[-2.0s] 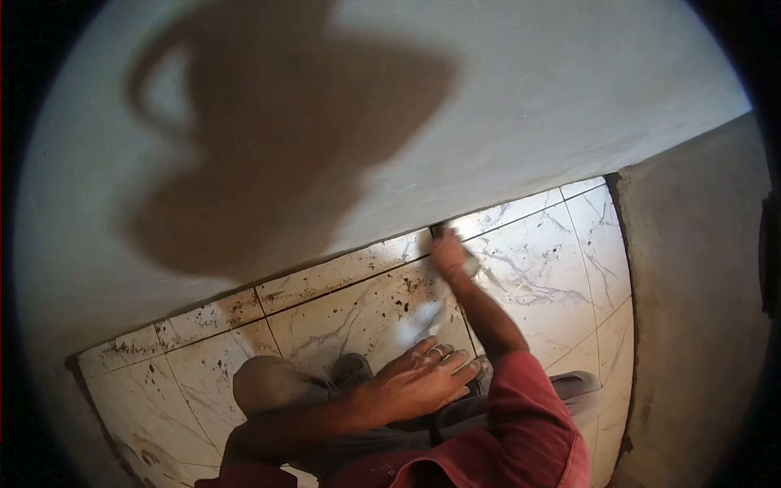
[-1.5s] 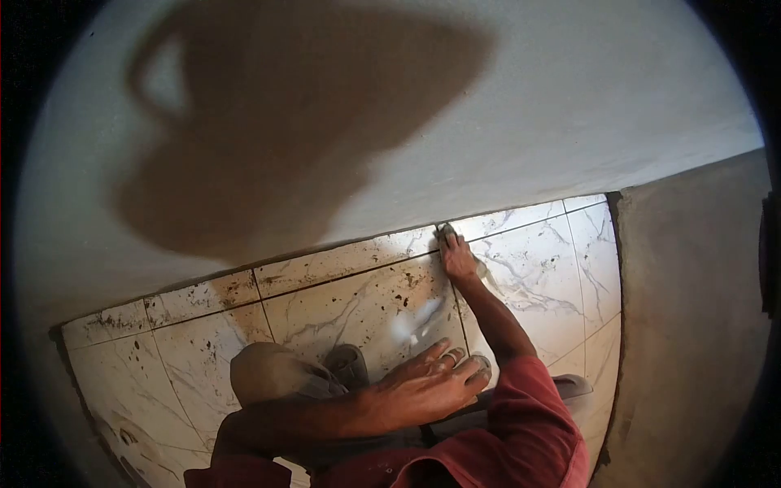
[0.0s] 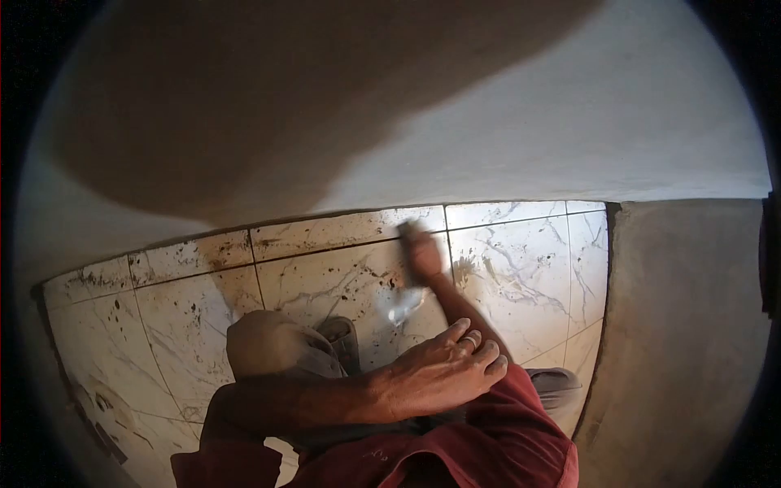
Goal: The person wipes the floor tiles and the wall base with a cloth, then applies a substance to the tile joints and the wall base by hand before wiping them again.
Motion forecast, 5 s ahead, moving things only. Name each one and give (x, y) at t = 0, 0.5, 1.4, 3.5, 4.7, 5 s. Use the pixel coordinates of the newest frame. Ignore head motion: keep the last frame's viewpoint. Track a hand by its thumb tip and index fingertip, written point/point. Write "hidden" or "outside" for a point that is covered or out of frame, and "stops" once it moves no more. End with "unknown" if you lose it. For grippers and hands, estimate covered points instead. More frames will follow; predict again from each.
dirty gray-green cloth: (414, 242) (376, 229) (353, 265) (434, 295) (453, 267) (460, 266)
left hand: (483, 380)/(496, 353) (472, 369)/(487, 344) (474, 378)/(477, 372) (504, 396)/(523, 372) (503, 398)/(524, 382) (509, 396)/(529, 378)
right hand: (411, 242)/(406, 226) (373, 232)/(371, 218) (334, 269)/(334, 252) (439, 290)/(446, 276) (446, 258)/(449, 246) (450, 268)/(450, 252)

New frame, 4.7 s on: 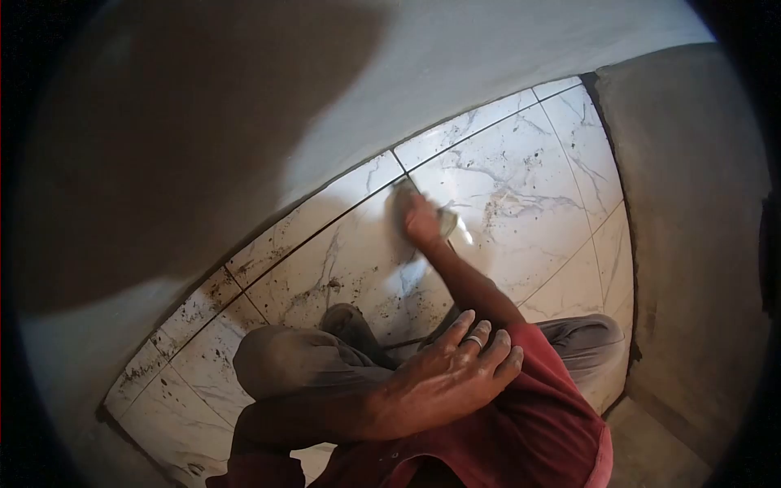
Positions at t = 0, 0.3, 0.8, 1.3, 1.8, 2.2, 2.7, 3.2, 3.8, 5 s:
dirty gray-green cloth: (425, 211) (435, 205) (429, 207) (472, 183) (504, 160) (528, 192) (509, 206) (515, 214) (497, 144) (506, 140)
left hand: (490, 372)/(515, 345) (498, 367)/(520, 338) (497, 357)/(518, 326) (508, 358)/(523, 322) (506, 340)/(513, 304) (518, 328)/(526, 291) (493, 315)/(497, 285) (437, 276)/(432, 253) (417, 252)/(403, 208) (413, 254)/(401, 209)
right hand: (412, 204)/(412, 191) (425, 211)/(418, 195) (422, 205)/(416, 189) (471, 173)/(466, 164) (497, 155)/(494, 147) (522, 188)/(523, 176) (501, 213)/(498, 206) (519, 222)/(518, 211) (497, 146)/(496, 139) (498, 134)/(496, 130)

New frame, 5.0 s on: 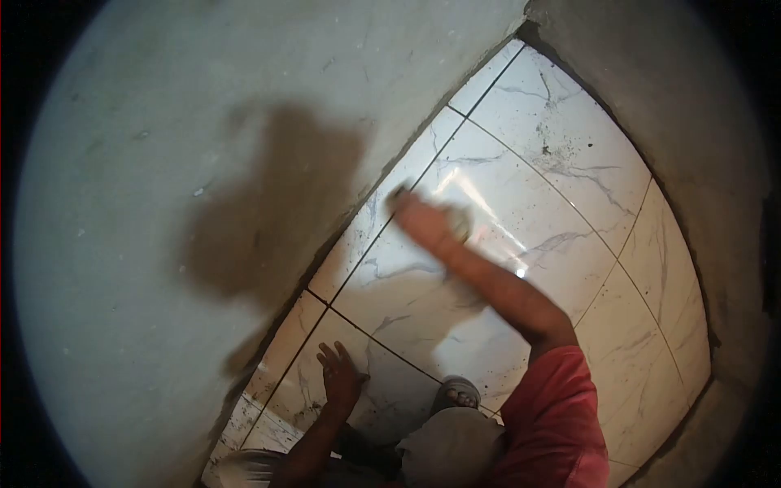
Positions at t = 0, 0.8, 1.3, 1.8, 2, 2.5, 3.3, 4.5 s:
dirty gray-green cloth: (427, 212) (457, 218) (494, 199) (545, 156) (617, 181) (581, 110) (470, 143) (393, 232)
right hand: (409, 212)/(409, 205) (452, 211)/(448, 201) (492, 190)/(491, 181) (552, 158)/(552, 152) (613, 160)/(613, 157) (573, 87)/(575, 89) (464, 140)/(465, 136) (375, 252)/(374, 246)

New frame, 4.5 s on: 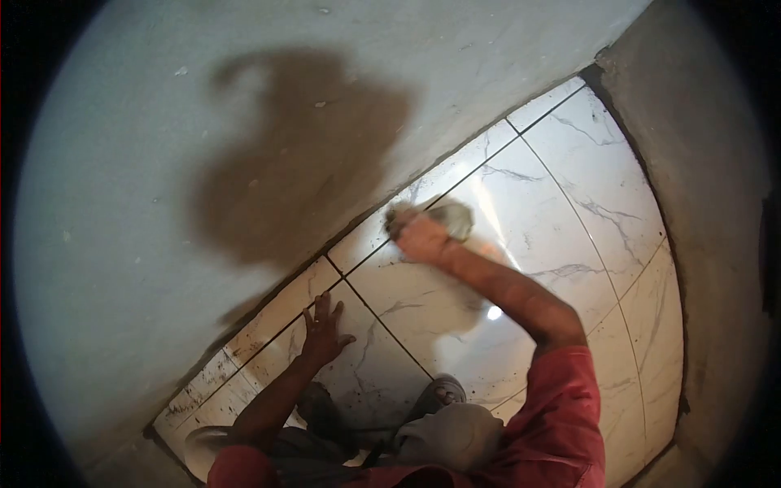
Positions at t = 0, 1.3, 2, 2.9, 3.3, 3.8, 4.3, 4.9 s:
dirty gray-green cloth: (430, 221) (539, 159) (524, 146) (535, 150) (534, 151) (534, 146) (535, 152) (494, 245)
right hand: (407, 235)/(407, 229) (538, 141)/(534, 136) (519, 127)/(515, 122) (521, 126)/(521, 127) (517, 121)/(516, 123) (515, 122)/(513, 120) (515, 122)/(514, 121) (458, 239)/(460, 222)

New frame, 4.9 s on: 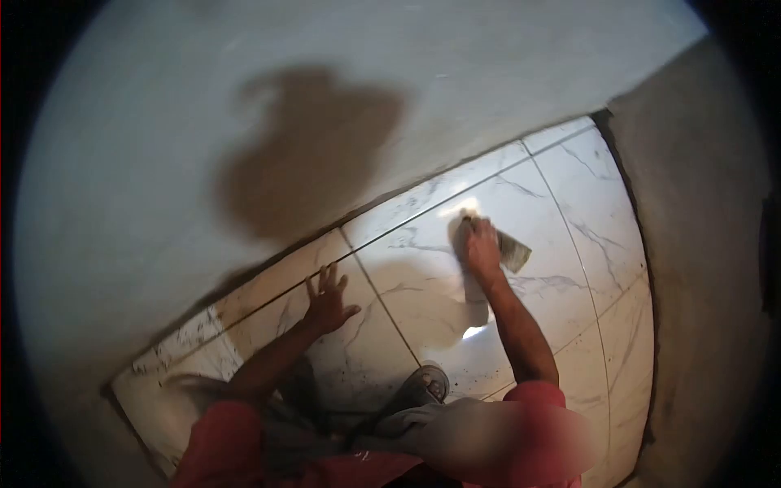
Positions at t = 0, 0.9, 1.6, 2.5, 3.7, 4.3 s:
dirty gray-green cloth: (497, 244) (389, 283) (345, 256) (373, 321) (286, 286) (247, 323)
left hand: (357, 305)/(341, 274) (384, 290)/(393, 279) (349, 249)/(341, 233) (372, 301)/(370, 287) (299, 291)/(301, 283) (261, 317)/(263, 308)
right hand: (466, 234)/(469, 220) (251, 447)/(236, 429) (261, 446)/(237, 428) (250, 422)/(229, 401) (245, 356)/(251, 343) (285, 343)/(295, 330)

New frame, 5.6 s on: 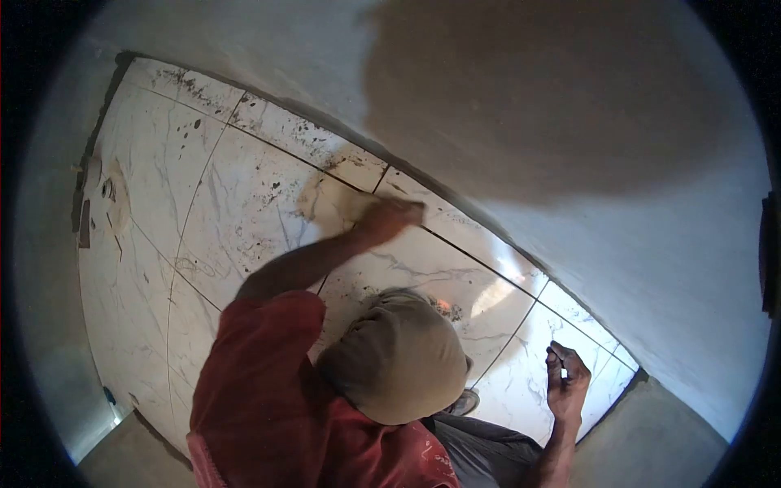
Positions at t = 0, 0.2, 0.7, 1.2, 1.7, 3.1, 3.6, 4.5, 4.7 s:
dirty gray-green cloth: (382, 210) (355, 196) (375, 196) (389, 203) (412, 207) (367, 190) (395, 207) (392, 211) (473, 245)
left hand: (407, 219)/(413, 216) (397, 212)/(402, 205) (391, 210)/(403, 208) (410, 224)/(419, 220) (429, 220)/(436, 217) (392, 193)/(403, 182) (424, 211)/(433, 205) (417, 229)/(429, 222) (490, 270)/(495, 264)
right hand: (556, 354)/(559, 346) (572, 372)/(571, 364) (567, 385)/(570, 377) (555, 377)/(558, 368) (556, 374)/(556, 367) (554, 369)/(556, 360) (565, 376)/(568, 368) (561, 385)/(564, 375) (545, 378)/(549, 368)

